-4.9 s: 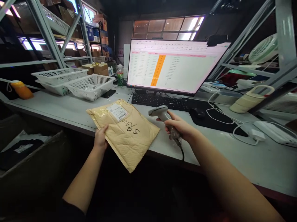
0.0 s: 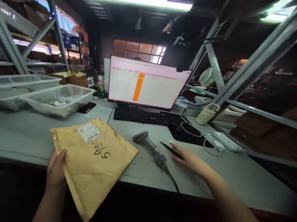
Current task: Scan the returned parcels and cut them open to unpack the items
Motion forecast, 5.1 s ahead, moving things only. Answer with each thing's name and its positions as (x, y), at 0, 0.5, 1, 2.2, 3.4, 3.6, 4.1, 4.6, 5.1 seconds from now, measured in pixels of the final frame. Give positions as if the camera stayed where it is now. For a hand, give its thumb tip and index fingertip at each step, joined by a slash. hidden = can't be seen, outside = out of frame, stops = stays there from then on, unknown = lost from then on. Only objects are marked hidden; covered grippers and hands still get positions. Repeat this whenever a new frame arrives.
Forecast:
yellow padded mailer: (93, 160) (93, 163) (98, 156) (99, 151) (111, 135) (119, 146) (113, 146) (104, 143) (86, 141)
black utility knife: (172, 150) (168, 150) (138, 153) (139, 151) (151, 154) (153, 161) (150, 152) (149, 153) (137, 141)
left hand: (69, 149)/(67, 142) (71, 179)/(76, 166) (78, 170)/(84, 161) (58, 139)/(57, 139) (43, 110)/(43, 112) (64, 109)/(64, 110) (81, 148)/(83, 139) (67, 131)/(69, 127) (60, 135)/(67, 126)
right hand: (173, 154)/(169, 143) (166, 159)/(164, 148) (135, 159)/(133, 147) (137, 159)/(133, 153) (149, 157)/(143, 146) (160, 158)/(145, 149) (143, 162)/(142, 144) (143, 159)/(139, 149) (127, 157)/(131, 133)

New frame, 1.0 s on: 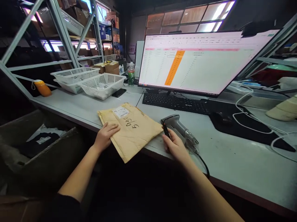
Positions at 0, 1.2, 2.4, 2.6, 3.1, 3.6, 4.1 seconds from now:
yellow padded mailer: (130, 128) (130, 125) (144, 107) (150, 118) (143, 121) (136, 118) (124, 111)
black utility knife: (167, 132) (168, 131) (181, 134) (183, 140) (181, 132) (179, 134) (167, 119)
left hand: (116, 134)/(120, 129) (104, 111)/(103, 112) (106, 81)/(103, 84) (112, 85)/(110, 88) (120, 117)/(120, 113) (111, 104)/(111, 103) (109, 103)/(112, 99)
right hand: (163, 134)/(161, 127) (165, 136)/(161, 131) (178, 133)/(172, 126) (191, 135)/(175, 128) (171, 136)/(171, 125) (172, 134)/(167, 128) (155, 129)/(162, 111)

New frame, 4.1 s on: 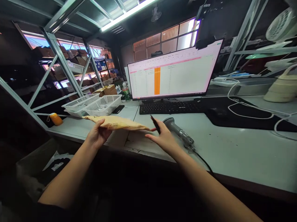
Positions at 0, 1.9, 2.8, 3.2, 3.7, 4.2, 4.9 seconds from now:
yellow padded mailer: (118, 124) (123, 136) (139, 148) (139, 149) (138, 155) (137, 174) (144, 180)
black utility knife: (156, 125) (152, 144) (145, 128) (145, 128) (144, 133) (135, 143) (150, 145)
left hand: (105, 120)/(107, 116) (98, 120)/(102, 122) (119, 133)/(121, 124) (116, 144)/(114, 137) (113, 129)/(113, 129) (123, 129)/(123, 132) (133, 141)/(130, 143)
right hand: (147, 134)/(149, 118) (155, 145)/(150, 145) (145, 132)/(144, 132) (144, 130)/(146, 129) (146, 135)/(146, 139) (142, 145)/(133, 143) (141, 151)/(136, 148)

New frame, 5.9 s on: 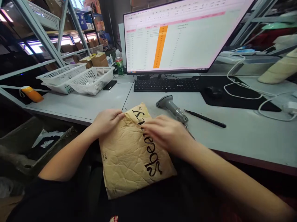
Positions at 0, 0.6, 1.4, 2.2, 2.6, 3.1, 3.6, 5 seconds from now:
yellow padded mailer: (135, 153) (136, 154) (133, 149) (136, 145) (135, 151) (141, 156) (148, 159) hidden
item in translucent white and yellow plastic bag: hidden hidden (128, 146) (128, 146) (128, 146) hidden hidden (181, 115)
left hand: (125, 115)/(118, 122) (131, 122)/(126, 128) (116, 115)/(122, 115) (126, 127)/(128, 111) (121, 123)/(124, 121) (137, 123)/(137, 118) (132, 123)/(135, 127) unknown
right hand: (150, 128)/(145, 124) (132, 140)/(138, 139) (137, 161)/(145, 165) (137, 152)/(145, 154) (143, 161)/(146, 163) (135, 145)/(133, 140) (150, 131)/(165, 136) (237, 108)/(213, 104)

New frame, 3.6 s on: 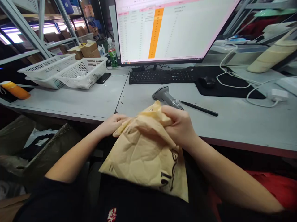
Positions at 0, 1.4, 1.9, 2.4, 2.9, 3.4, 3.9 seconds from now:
yellow padded mailer: (148, 151) hidden hidden (7, 157) (34, 149) stops
item in translucent white and yellow plastic bag: hidden (179, 105) (167, 101) (156, 97) (133, 111) (127, 113) (127, 111)
right hand: (148, 123)/(163, 127) (235, 95)/(210, 92) unknown

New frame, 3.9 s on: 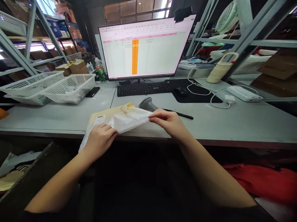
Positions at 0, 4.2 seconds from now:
item in translucent white and yellow plastic bag: (116, 122) (109, 148)
right hand: (149, 118)/(148, 117) (119, 127)/(120, 124)

